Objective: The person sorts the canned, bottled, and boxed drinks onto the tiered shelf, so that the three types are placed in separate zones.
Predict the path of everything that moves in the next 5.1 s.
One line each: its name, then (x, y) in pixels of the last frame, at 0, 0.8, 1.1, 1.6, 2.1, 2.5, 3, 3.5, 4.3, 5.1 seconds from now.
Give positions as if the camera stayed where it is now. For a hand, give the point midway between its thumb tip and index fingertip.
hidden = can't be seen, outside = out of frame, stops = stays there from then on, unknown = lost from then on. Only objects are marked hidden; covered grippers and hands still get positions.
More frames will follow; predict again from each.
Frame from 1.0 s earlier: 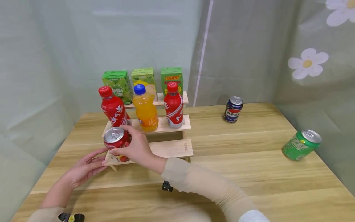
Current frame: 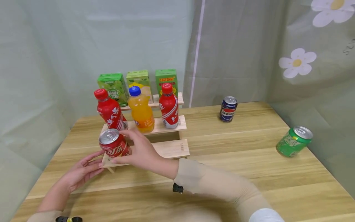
blue Pepsi can: (229, 109) (229, 109) (229, 109) (229, 109) (229, 109) (229, 109) (226, 109) (227, 109) (223, 114) (211, 124)
right hand: (109, 146) (155, 124) (175, 104) (205, 80) (219, 85) (223, 93) (225, 102) (225, 105) (220, 110) (208, 120)

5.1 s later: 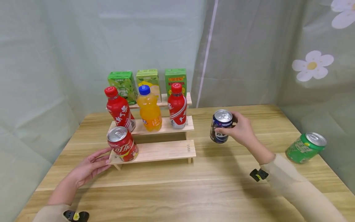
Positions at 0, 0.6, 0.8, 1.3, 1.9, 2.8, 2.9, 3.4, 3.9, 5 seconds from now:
blue Pepsi can: (221, 126) (201, 141) (192, 144) (171, 147) (158, 145) (154, 142) stops
right hand: (216, 122) (194, 137) (185, 140) (163, 143) (149, 141) (146, 137) (148, 137) (170, 133) (222, 116) (303, 120)

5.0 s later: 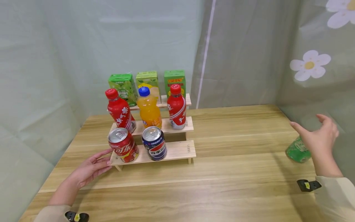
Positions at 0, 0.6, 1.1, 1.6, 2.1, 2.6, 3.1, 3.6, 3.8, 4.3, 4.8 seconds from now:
green Sprite can: (301, 149) (301, 149) (304, 147) (304, 147) (293, 141) (273, 135) (249, 129) (225, 129) (215, 130) (193, 135) (181, 139)
right hand: (301, 119) (305, 131) (306, 137) (306, 140) (291, 134) (271, 127) (247, 123) (222, 125) (211, 126) (188, 130) (174, 134)

